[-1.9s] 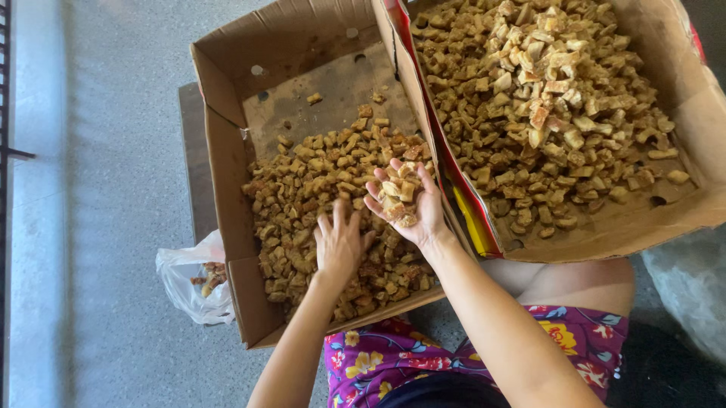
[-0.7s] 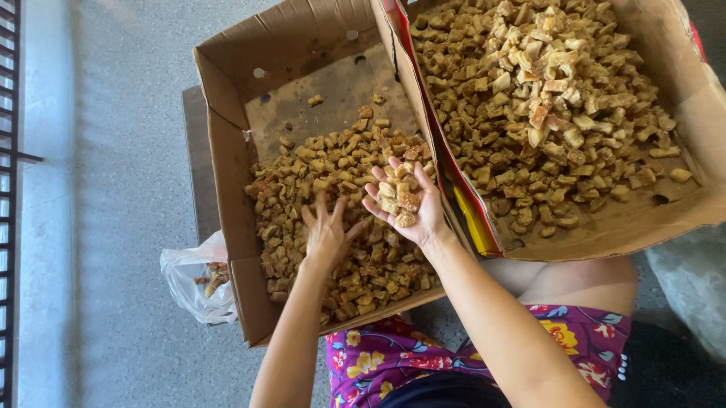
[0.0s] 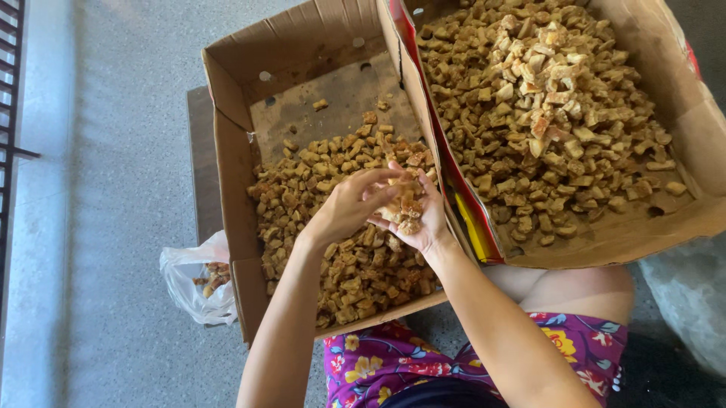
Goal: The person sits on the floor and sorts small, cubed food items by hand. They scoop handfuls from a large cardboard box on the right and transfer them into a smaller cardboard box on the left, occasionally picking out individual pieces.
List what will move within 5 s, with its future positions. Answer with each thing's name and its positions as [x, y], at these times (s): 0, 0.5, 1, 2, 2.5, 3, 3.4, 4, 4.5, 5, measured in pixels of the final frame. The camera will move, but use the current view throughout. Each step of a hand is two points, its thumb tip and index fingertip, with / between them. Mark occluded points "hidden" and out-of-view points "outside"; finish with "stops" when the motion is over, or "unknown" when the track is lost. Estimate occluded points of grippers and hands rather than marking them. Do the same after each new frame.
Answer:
handful of fried food cubes: [405, 204] [397, 202] [444, 148] hidden hidden hidden hidden hidden hidden hidden
handful of fried food cubes: hidden hidden hidden hidden [355, 219] [392, 195] [391, 194] [386, 200] [383, 207] [387, 206]
left hand: [395, 188]/[400, 177] [320, 190]/[318, 178] [326, 208]/[323, 196] [376, 269]/[352, 218] [358, 225]/[353, 212] [366, 173]/[372, 156] [370, 187]/[374, 164] [366, 182]/[368, 173] [346, 172]/[352, 168] [346, 179]/[351, 175]
right hand: [423, 170]/[386, 167] [422, 167]/[395, 168] [470, 106]/[445, 118] [395, 175]/[394, 178] [407, 170]/[397, 174] [414, 162]/[383, 162] [412, 165]/[377, 161] [385, 176]/[373, 187] [374, 190]/[365, 183] [378, 186]/[372, 187]

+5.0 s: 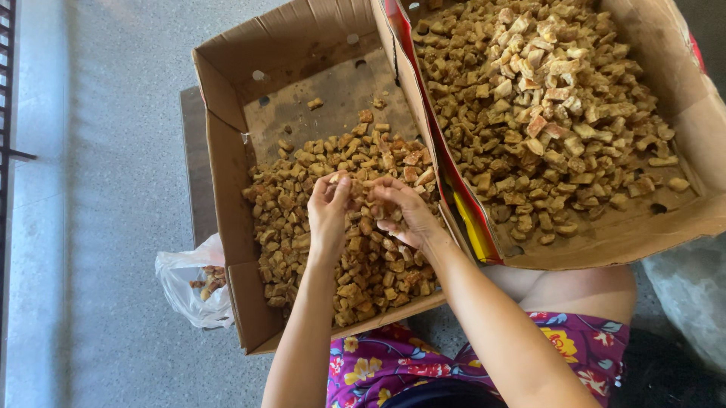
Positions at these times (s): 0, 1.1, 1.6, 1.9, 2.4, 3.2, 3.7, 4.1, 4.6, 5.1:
handful of fried food cubes: [387, 207] [391, 196] [398, 195] [400, 193] [396, 202] [395, 193] [588, 60] hidden hidden hidden
handful of fried food cubes: hidden hidden hidden hidden hidden hidden hidden [358, 208] [375, 208] [380, 204]
left hand: [345, 180]/[350, 176] [378, 238]/[367, 202] [372, 268]/[364, 239] [327, 229]/[336, 213] [369, 196]/[403, 181] [312, 203]/[312, 193] [363, 220]/[363, 196] [360, 211]/[359, 199] [364, 199]/[368, 192] [318, 253]/[308, 214]
right hand: [377, 187]/[372, 188] [405, 172]/[383, 169] [412, 169]/[399, 170] [412, 167]/[396, 169] [416, 165]/[387, 166] [417, 160]/[391, 165] [638, 4]/[627, 20] [407, 148]/[405, 146] [387, 179]/[359, 193] [395, 177]/[368, 183]

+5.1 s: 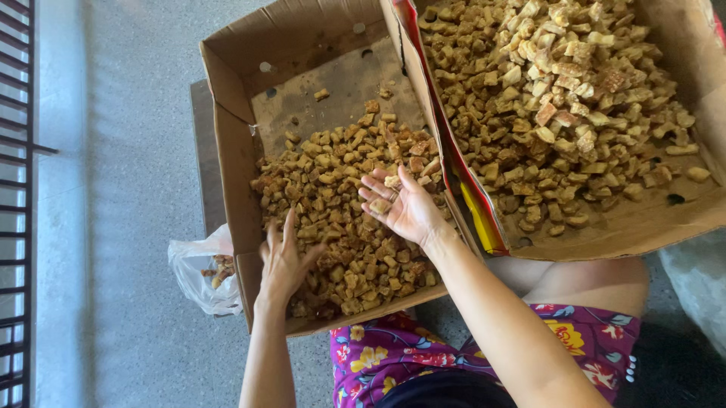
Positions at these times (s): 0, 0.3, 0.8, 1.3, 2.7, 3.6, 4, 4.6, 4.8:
handful of fried food cubes: [386, 194] [386, 191] [389, 192] [393, 193] [394, 195] [396, 190] [398, 191] [524, 98] [537, 39]
left hand: [324, 243]/[315, 204] [367, 263]/[347, 229] [363, 215]/[365, 198] [356, 175]/[374, 154] [378, 160]/[379, 161] [369, 169]/[366, 150] [328, 199]/[327, 189] [350, 210]/[342, 200] [355, 215]/[346, 200]
right hand: [401, 166]/[374, 173] [410, 161]/[377, 169] [412, 157]/[391, 163] [411, 158]/[381, 158] [414, 161]/[382, 164] [421, 155]/[388, 156] [424, 153]/[388, 156] [572, 58]/[523, 71] outside/[574, 8]

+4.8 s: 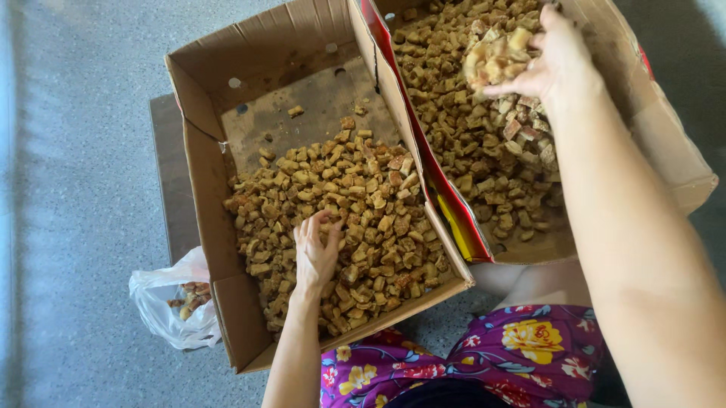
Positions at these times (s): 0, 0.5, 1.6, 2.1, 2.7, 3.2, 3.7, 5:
left hand: [338, 226]/[328, 212] [396, 268]/[369, 219] [371, 190]/[363, 173] [359, 182]/[356, 162] [368, 193]/[372, 184] [339, 183]/[347, 189] [361, 200]/[373, 182] [368, 203]/[358, 178]
right hand: [550, 4]/[526, 32] [400, 148]/[395, 150] [393, 171]/[362, 174] [395, 170]/[361, 168] [392, 164]/[360, 177] [368, 187]/[358, 192] [392, 172]/[364, 168] [393, 173]/[367, 167]

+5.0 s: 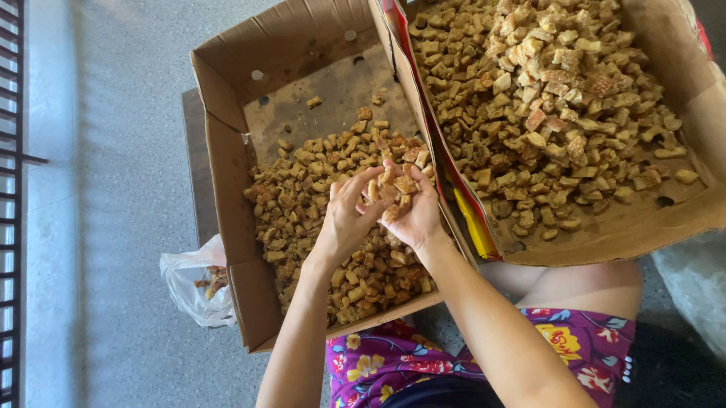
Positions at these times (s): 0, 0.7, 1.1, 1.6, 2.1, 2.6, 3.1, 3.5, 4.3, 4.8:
handful of fried food cubes: [394, 192] [490, 91] hidden hidden hidden hidden hidden hidden hidden hidden
left hand: [383, 198]/[374, 171] [357, 213]/[331, 189] [390, 231]/[359, 191] [427, 257]/[411, 206] [366, 255]/[352, 235] [391, 183]/[393, 165] [362, 315]/[361, 266] [357, 308]/[360, 270] [385, 206]/[389, 188] [365, 193]/[365, 179]
right hand: [412, 167]/[385, 161] [510, 47]/[485, 56] outside [410, 164]/[403, 162] [421, 160]/[405, 161] [410, 164]/[362, 179] [407, 169]/[385, 176] [401, 188]/[386, 171] [420, 164]/[384, 170] [407, 170]/[381, 174]

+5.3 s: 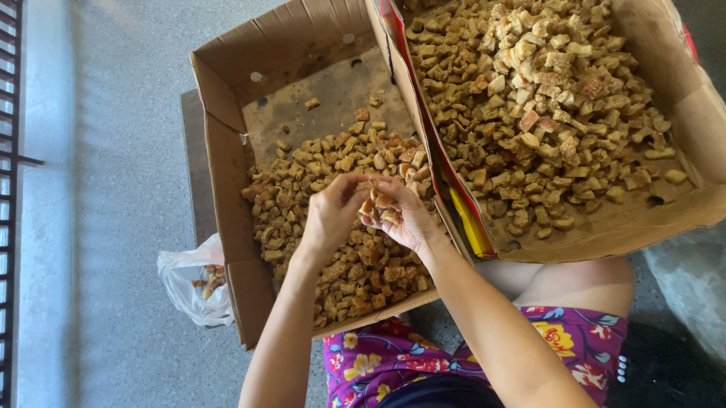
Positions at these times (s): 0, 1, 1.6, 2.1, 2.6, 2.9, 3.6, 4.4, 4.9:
handful of fried food cubes: [380, 204] [396, 197] [625, 34] hidden hidden hidden hidden hidden hidden
handful of fried food cubes: hidden hidden hidden hidden [346, 223] [355, 221] [399, 190] [401, 192] [382, 200]
left hand: [360, 194]/[361, 185] [326, 206]/[322, 197] [335, 205]/[331, 194] [384, 218]/[389, 198] [338, 227]/[342, 208] [347, 219]/[351, 201] [324, 192]/[291, 168] [363, 255]/[373, 226] [371, 182]/[372, 162]
right hand: [382, 184]/[366, 182] [423, 164]/[387, 168] outside [433, 129]/[434, 130] [367, 204]/[352, 211] [366, 194]/[349, 207] [407, 172]/[393, 184] [416, 168]/[397, 179] [402, 166]/[372, 171]

